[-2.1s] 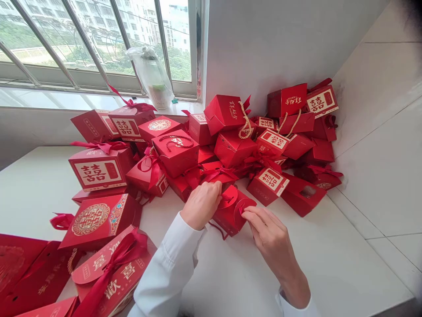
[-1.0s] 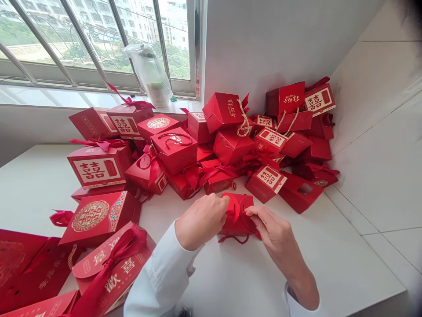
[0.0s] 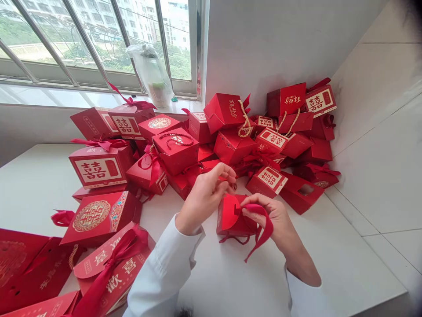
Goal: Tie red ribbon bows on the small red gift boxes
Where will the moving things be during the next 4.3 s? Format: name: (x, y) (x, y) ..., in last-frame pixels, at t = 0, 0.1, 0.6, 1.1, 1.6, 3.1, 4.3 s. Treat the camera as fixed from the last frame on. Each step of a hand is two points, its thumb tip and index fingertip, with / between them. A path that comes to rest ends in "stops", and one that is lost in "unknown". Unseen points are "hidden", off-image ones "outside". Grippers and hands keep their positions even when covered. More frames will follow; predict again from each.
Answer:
red satin ribbon: (261, 220) (260, 221) (244, 216) (243, 212) (248, 206) (241, 207) (240, 210)
left hand: (233, 187)/(240, 185) (234, 201)/(239, 199) (238, 207)/(245, 212) (248, 202)/(244, 211) (252, 202)/(246, 203) (246, 211)/(244, 212) (247, 211)/(247, 213)
right hand: (242, 208)/(241, 209) (244, 209)/(243, 209) (260, 205)/(256, 196) (251, 215)/(247, 219) (252, 215)/(241, 204) (262, 203)/(254, 206) (265, 217)/(272, 227)

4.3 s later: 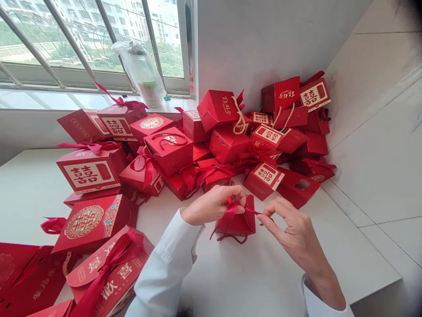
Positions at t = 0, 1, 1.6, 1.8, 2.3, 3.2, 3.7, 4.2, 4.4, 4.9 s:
red satin ribbon: (236, 209) (234, 208) (245, 208) (245, 208) (245, 210) (244, 206) (242, 202) (240, 204) (240, 203) (237, 208)
left hand: (243, 210)/(243, 211) (245, 209)/(239, 207) (229, 204)/(245, 203) (229, 203)/(246, 202) (228, 204)/(246, 206) (228, 200)/(240, 203) (224, 200)/(236, 203) (223, 199)/(236, 203) (224, 198)/(237, 202) (218, 204)/(234, 215)
right hand: (261, 214)/(269, 224) (251, 219)/(242, 224) (242, 201)/(243, 206) (241, 202)/(242, 205) (241, 205)/(246, 209) (248, 194)/(245, 186) (258, 201)/(258, 204) (272, 211)/(266, 200) (248, 202)/(243, 202) (246, 209)/(251, 213)

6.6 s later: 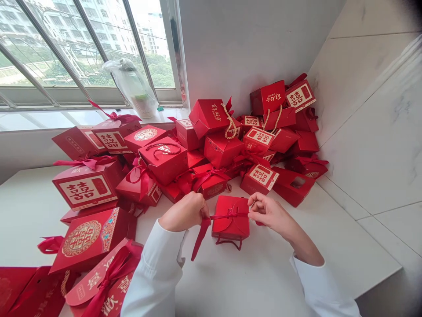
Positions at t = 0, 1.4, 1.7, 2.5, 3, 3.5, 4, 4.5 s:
left hand: (198, 218)/(209, 225) (231, 229)/(235, 196) (231, 223)/(233, 195) (226, 222)/(234, 195) (225, 226)/(224, 208) (221, 220)/(222, 206) (223, 221)/(223, 207) (224, 222)/(226, 213)
right hand: (249, 214)/(251, 208) (239, 208)/(243, 213) (239, 208)/(244, 215) (239, 209)/(243, 216) (238, 209)/(239, 212) (234, 211)/(229, 212) (236, 209)/(232, 210) (240, 210)/(237, 217)

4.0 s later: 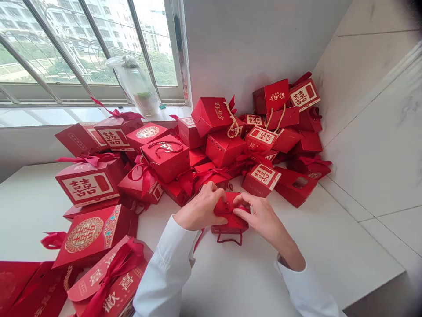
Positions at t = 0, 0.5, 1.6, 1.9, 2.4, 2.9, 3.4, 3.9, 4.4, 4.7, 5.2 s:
red satin ribbon: (229, 208) (231, 209) (230, 209) (230, 209) (231, 210) (231, 209) (232, 209) (234, 209) (238, 203) stops
left hand: (225, 220)/(225, 206) (226, 221)/(227, 212) (221, 209)/(216, 214) (223, 207)/(212, 212) (227, 211)/(218, 218) (227, 208)/(215, 214) (225, 213)/(210, 219) (235, 221)/(227, 220) (237, 208)/(240, 205) (236, 209)/(239, 203) (238, 206)/(234, 198)
right hand: (237, 209)/(234, 210) (242, 209)/(239, 217) (244, 208)/(247, 213) (245, 206)/(247, 212) (239, 209)/(247, 216) (243, 208)/(246, 213) (243, 209)/(246, 213) (243, 209)/(247, 215) (243, 210)/(244, 213) (243, 209)/(244, 212) (245, 210)/(244, 205)

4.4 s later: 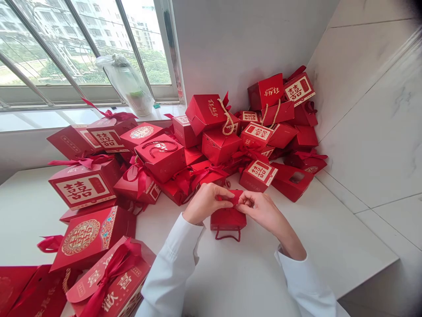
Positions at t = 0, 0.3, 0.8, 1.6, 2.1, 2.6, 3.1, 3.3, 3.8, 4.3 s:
left hand: (233, 205)/(236, 202) (232, 206)/(236, 200) (234, 203)/(230, 195) (232, 203)/(234, 198) (236, 202)/(234, 174) (232, 203)/(227, 171) (232, 204)/(232, 183) (233, 206)/(233, 191) (234, 211)/(231, 200) (227, 202)/(235, 197)
right hand: (240, 206)/(241, 210) (239, 206)/(240, 209) (241, 207)/(241, 201) (237, 204)/(235, 187) (228, 188)/(221, 176) (242, 194)/(240, 192) (224, 213)/(236, 209) (237, 211)/(237, 199) (240, 188)/(242, 178) (229, 203)/(230, 187)

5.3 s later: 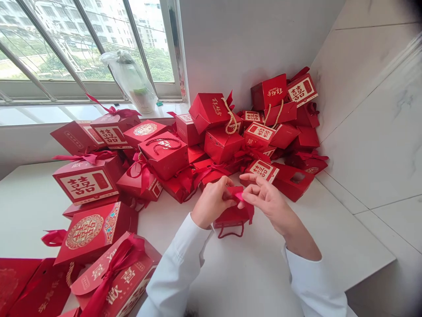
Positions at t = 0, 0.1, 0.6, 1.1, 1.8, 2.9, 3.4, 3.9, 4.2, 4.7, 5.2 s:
red satin ribbon: (238, 195) (239, 193) (237, 193) (237, 192) (237, 191) (235, 200) stops
left hand: (235, 202)/(236, 191) (235, 204)/(234, 195) (234, 200)/(232, 198) (236, 205)/(233, 190) (237, 205)/(233, 195) (234, 199)/(232, 204) (233, 198)/(233, 203) (235, 196)/(237, 199) (229, 194)/(235, 192) (229, 198)/(234, 190) (234, 200)/(231, 188)
right hand: (242, 193)/(240, 179) (244, 184)/(242, 172) (248, 188)/(247, 187) (245, 179)/(243, 184) (244, 182)/(245, 187) (245, 200)/(241, 209) (236, 205)/(240, 213) (235, 200)/(237, 208) (237, 200)/(237, 206) (236, 199)/(237, 206) (239, 199)/(237, 192)

